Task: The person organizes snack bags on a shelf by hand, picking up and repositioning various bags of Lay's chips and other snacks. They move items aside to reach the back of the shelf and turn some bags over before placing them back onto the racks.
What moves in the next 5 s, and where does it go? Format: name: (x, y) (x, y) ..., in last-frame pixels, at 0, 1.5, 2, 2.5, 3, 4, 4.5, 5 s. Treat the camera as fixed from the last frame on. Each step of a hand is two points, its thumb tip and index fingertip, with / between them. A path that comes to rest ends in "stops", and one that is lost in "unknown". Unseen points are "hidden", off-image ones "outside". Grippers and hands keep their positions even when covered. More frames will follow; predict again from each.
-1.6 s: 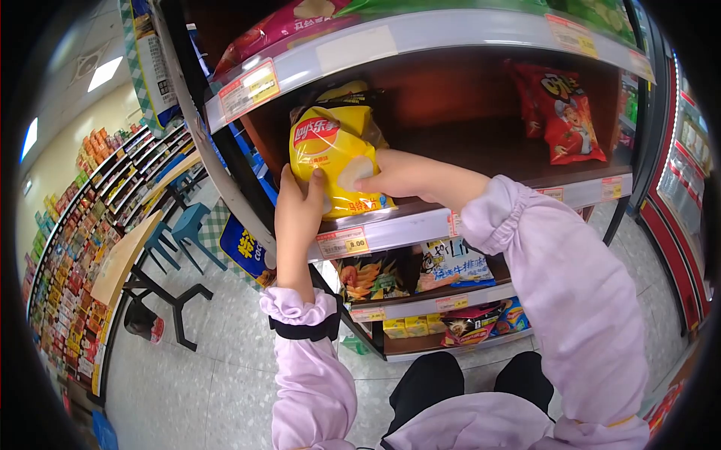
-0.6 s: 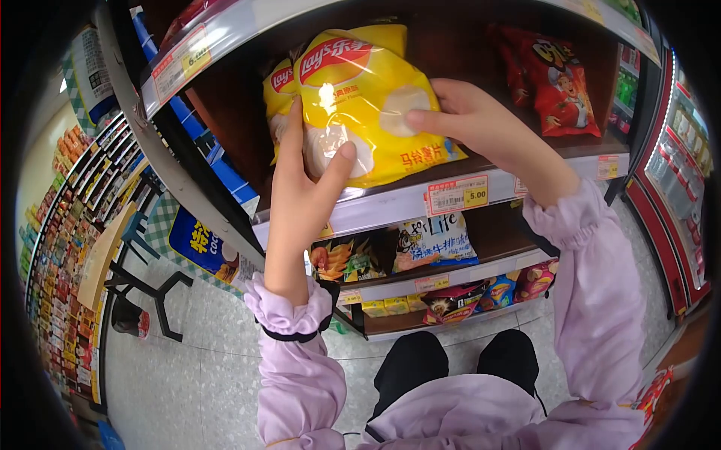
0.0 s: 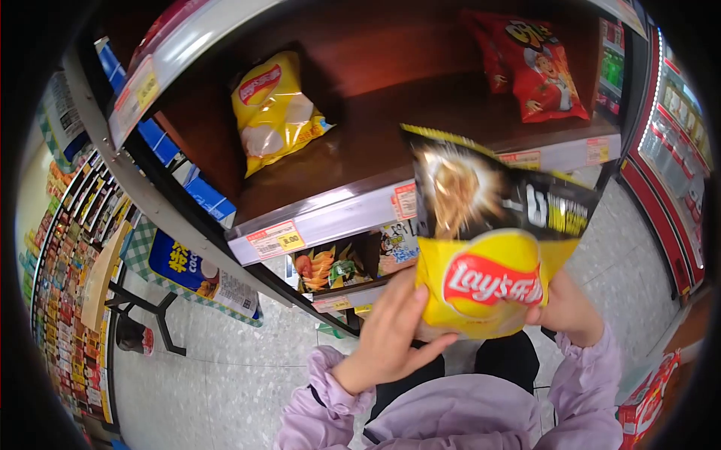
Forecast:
yellow Lay's chip bag: (490, 250) (482, 199) (483, 192) hidden hidden hidden hidden hidden
yellow Lay's chip bag: (274, 112) (274, 112) (274, 112) (274, 112) (274, 112) (275, 105) (306, 111) (431, 133)
left hand: (450, 338)/(426, 287) (483, 219)/(455, 195) (479, 211)/(456, 183) (475, 195)/(458, 168) (478, 208)/(460, 177) (265, 126)/(264, 120) (276, 113)/(275, 130) (406, 236)/(368, 163)
right hand: (520, 322)/(507, 250) (491, 183)/(491, 164) (487, 175)/(489, 163) (483, 169)/(483, 155) (495, 194)/(492, 171) (305, 144)/(301, 119) (291, 117)/(320, 112) (488, 140)/(462, 122)

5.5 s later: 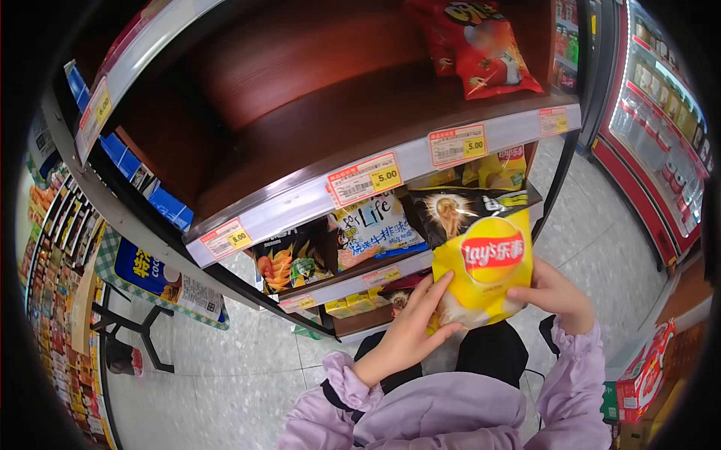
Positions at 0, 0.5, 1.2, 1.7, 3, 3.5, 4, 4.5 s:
yellow Lay's chip bag: (479, 256) (457, 194) (452, 193) (456, 190) (437, 196) stops
white Powers for Life snack bag: (373, 227) (373, 227) (373, 227) (373, 227) (360, 230) (377, 286) (409, 226) (374, 41)
left hand: (458, 330)/(448, 274) (441, 233)/(425, 193) (459, 239)/(438, 203) unknown
right hand: (510, 297)/(502, 262) (470, 201)/(464, 183) (467, 191)/(469, 172) (477, 178)/(475, 159) (376, 238)/(387, 209) (417, 336)/(421, 285) (495, 352)/(507, 231) (408, 52)/(403, 26)

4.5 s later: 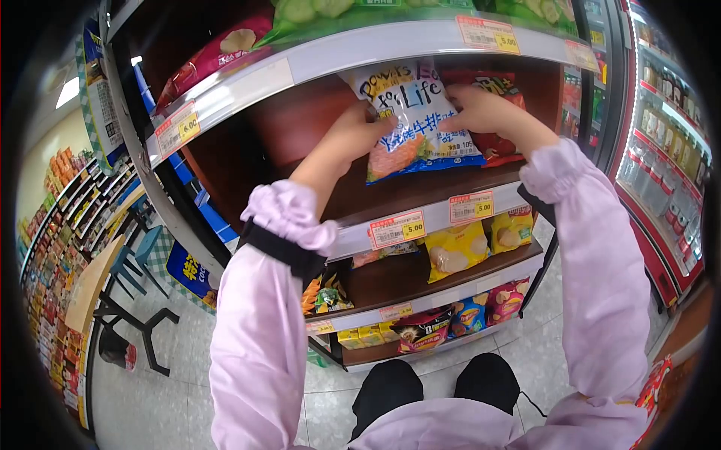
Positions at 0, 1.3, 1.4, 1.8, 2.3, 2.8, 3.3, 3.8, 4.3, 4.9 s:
white Powers for Life snack bag: (383, 254) (383, 254) (383, 254) (389, 250) (384, 259) (405, 270) (419, 329) (428, 234) (417, 131) (417, 133)
left hand: (396, 117)/(385, 108) (375, 335)/(389, 319) (384, 301)/(388, 283) (379, 257)/(367, 243) (378, 271)/(367, 255) (385, 313)/(365, 290) (415, 385)/(398, 347) (415, 300)/(386, 233) (414, 143)/(398, 135) (297, 274)/(303, 249)
right hand: (440, 128)/(437, 102) (424, 311)/(412, 293) (404, 282)/(401, 259) (391, 248)/(391, 229) (386, 247)/(390, 231) (440, 270)/(439, 256) (470, 360)/(462, 341) (499, 268)/(492, 237) (455, 152)/(455, 126) (430, 284)/(427, 247)

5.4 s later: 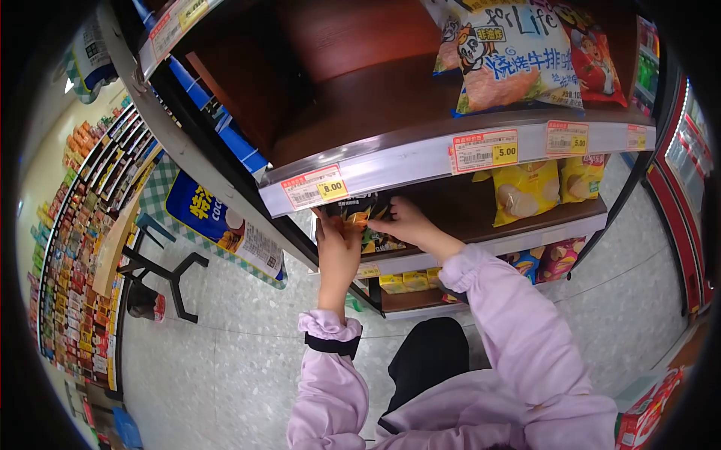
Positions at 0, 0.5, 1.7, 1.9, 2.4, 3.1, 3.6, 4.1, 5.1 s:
black Lay's wavy chip bag: (363, 222) (366, 219) (427, 233) (373, 114) (355, 48) (357, 40) (347, 35) (357, 43) (357, 43)
black Lay's wavy chip bag: hidden hidden hidden hidden (353, 207) hidden hidden hidden (401, 229)
left hand: (354, 229)/(322, 208) (359, 223)/(332, 208) (404, 355)/(335, 263) (341, 198)/(276, 116) (331, 61)/(316, 51) (340, 60)/(334, 60) (326, 49)/(326, 54) (379, 253)/(378, 232) (369, 240)/(370, 230)
right hand: (367, 224)/(376, 204) (369, 212)/(382, 193) (520, 342)/(523, 246) (473, 159)/(473, 121) (387, 27)/(408, 22) (360, 36)/(364, 34) (339, 70)/(345, 61) (406, 245)/(399, 233) (406, 210)/(409, 204)

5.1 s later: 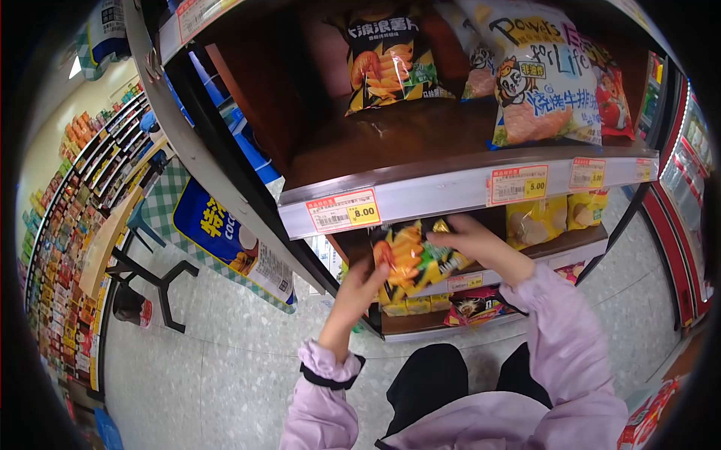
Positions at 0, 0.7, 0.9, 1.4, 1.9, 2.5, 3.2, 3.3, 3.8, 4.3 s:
black Lay's wavy chip bag: (415, 254) (396, 343) (385, 195) (399, 69) (399, 69) (418, 105) stops
pink Lay's chip bag: (477, 305) (477, 305) (477, 305) (477, 305) (477, 305) (477, 305) (479, 303) (478, 303) (482, 303) (498, 315)
left hand: (388, 266)/(387, 256) (387, 435)/(356, 381) (365, 329)/(324, 249) (376, 91)/(365, 85) (384, 95)/(367, 85) (432, 187)/(419, 131) (460, 318)/(456, 294) (462, 319)/(457, 294) (468, 323)/(460, 306) (464, 335)/(463, 311)
right hand: (427, 236)/(427, 230) (499, 401)/(482, 360) (523, 261)/(499, 222) (459, 74)/(451, 62) (454, 110)/(445, 67) (565, 204)/(558, 153) (515, 306)/(514, 287) (511, 306)/(509, 288) (506, 310)/(503, 299) (538, 324)/(536, 303)

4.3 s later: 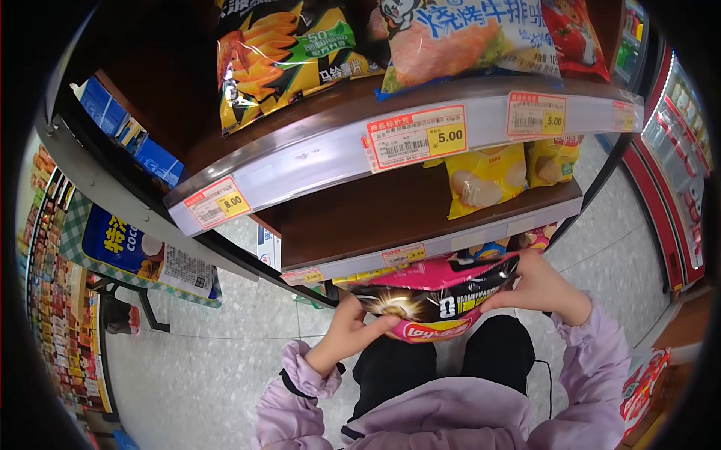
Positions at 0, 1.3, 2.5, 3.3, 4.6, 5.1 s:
pink Lay's chip bag: (434, 299) (365, 186) (391, 165) stops
pink Lay's chip bag: hidden (433, 265) (433, 265) (434, 264) (431, 286) (450, 298)
left hand: (393, 322)/(392, 294) (325, 158)/(328, 163) (419, 291)/(418, 280) (422, 269)/(419, 260) (406, 275)/(405, 266) (431, 315)/(433, 292)
right hand: (482, 313)/(482, 285) (388, 163)/(391, 142) (456, 280)/(454, 260) (449, 254)/(446, 242) (450, 282)/(442, 256) (480, 321)/(477, 303)

